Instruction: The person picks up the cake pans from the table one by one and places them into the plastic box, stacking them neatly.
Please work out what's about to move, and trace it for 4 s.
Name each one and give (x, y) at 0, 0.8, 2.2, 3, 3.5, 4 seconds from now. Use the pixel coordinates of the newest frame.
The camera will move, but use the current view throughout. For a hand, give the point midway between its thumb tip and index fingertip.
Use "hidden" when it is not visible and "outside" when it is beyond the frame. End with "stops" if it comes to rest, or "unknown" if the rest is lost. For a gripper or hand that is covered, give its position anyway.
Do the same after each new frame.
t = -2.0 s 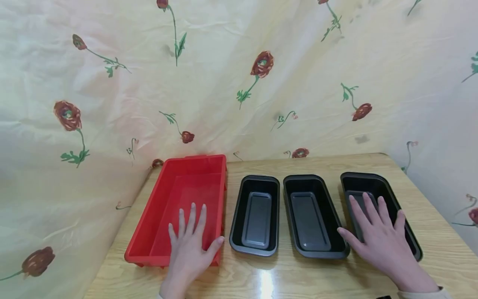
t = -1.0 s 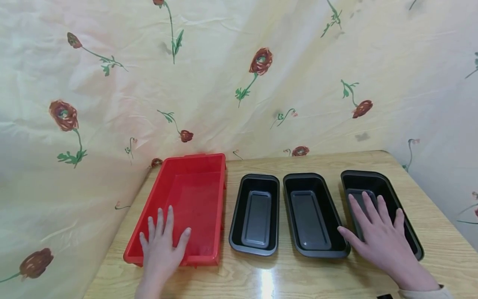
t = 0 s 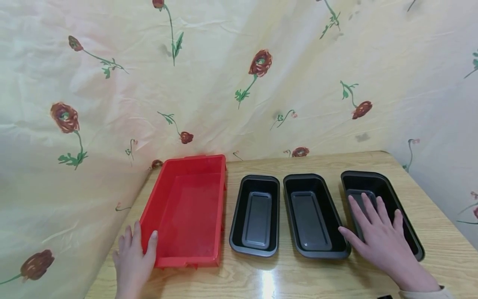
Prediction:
left hand: (154, 228) (145, 231) stops

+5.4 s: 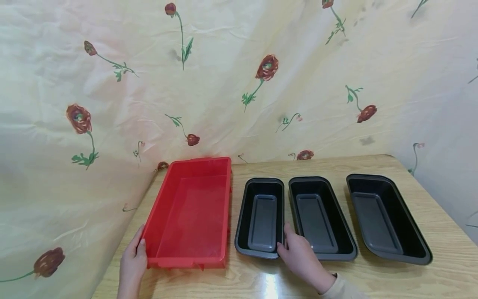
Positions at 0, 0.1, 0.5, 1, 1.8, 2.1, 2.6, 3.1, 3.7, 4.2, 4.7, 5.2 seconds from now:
small black loaf pan: (261, 218) (261, 218) (260, 217) (259, 217) (261, 214) (260, 211) (257, 207) (246, 203) (233, 201) (220, 201) (210, 202) (200, 205)
right hand: (290, 233) (289, 232) (290, 229) (290, 230) (292, 226) (291, 222) (288, 217) (278, 211) (264, 208) (251, 208) (241, 209) (229, 211)

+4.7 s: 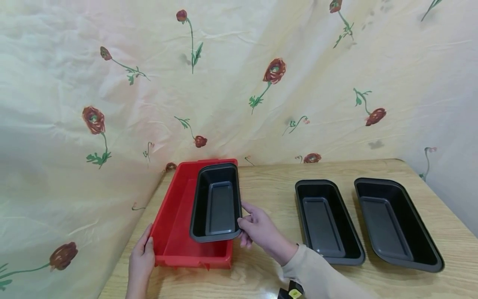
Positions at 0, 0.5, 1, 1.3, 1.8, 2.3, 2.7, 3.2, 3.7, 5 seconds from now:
small black loaf pan: (217, 203) (207, 205) (202, 213) stops
right hand: (247, 210) (235, 211) (229, 215) (230, 216) (226, 216) (225, 229) (226, 222) (229, 222) (252, 223) (325, 231)

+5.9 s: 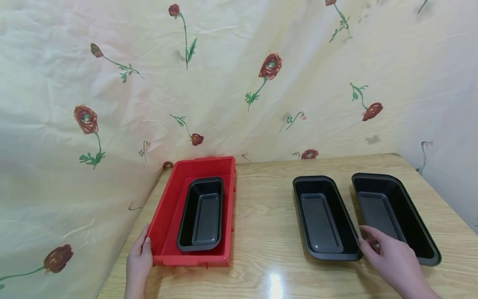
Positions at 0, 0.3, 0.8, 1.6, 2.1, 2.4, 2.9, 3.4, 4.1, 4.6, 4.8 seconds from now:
medium black loaf pan: (325, 217) (325, 217) (325, 217) (325, 218) (324, 217) (323, 217) (323, 217) (321, 215) (316, 211) (307, 209) (303, 208)
right hand: (368, 232) (367, 239) (363, 240) (363, 238) (362, 236) (362, 235) (363, 235) (361, 234) (355, 231) (347, 226) (343, 226)

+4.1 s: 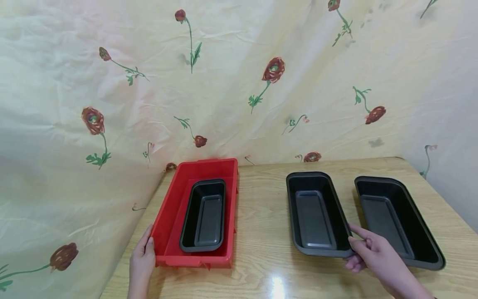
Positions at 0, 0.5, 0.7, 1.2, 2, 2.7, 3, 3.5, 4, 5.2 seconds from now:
medium black loaf pan: (318, 213) (310, 211) (306, 210) (296, 208) (277, 204) (267, 201) (260, 201) (247, 200) (236, 201) (213, 207)
right hand: (358, 234) (349, 229) (346, 228) (334, 224) (315, 216) (302, 211) (294, 211) (280, 208) (270, 209) (243, 213)

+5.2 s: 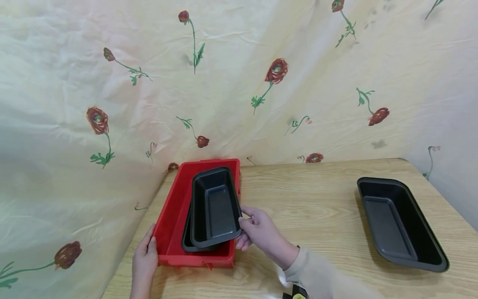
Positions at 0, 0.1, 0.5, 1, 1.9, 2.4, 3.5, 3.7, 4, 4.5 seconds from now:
medium black loaf pan: (216, 207) (214, 208) (209, 210) (208, 212) (208, 213) (207, 213) (202, 216) stops
right hand: (245, 213) (243, 214) (236, 214) (233, 216) (233, 218) (230, 222) (227, 231) (229, 231) (235, 230) (253, 232)

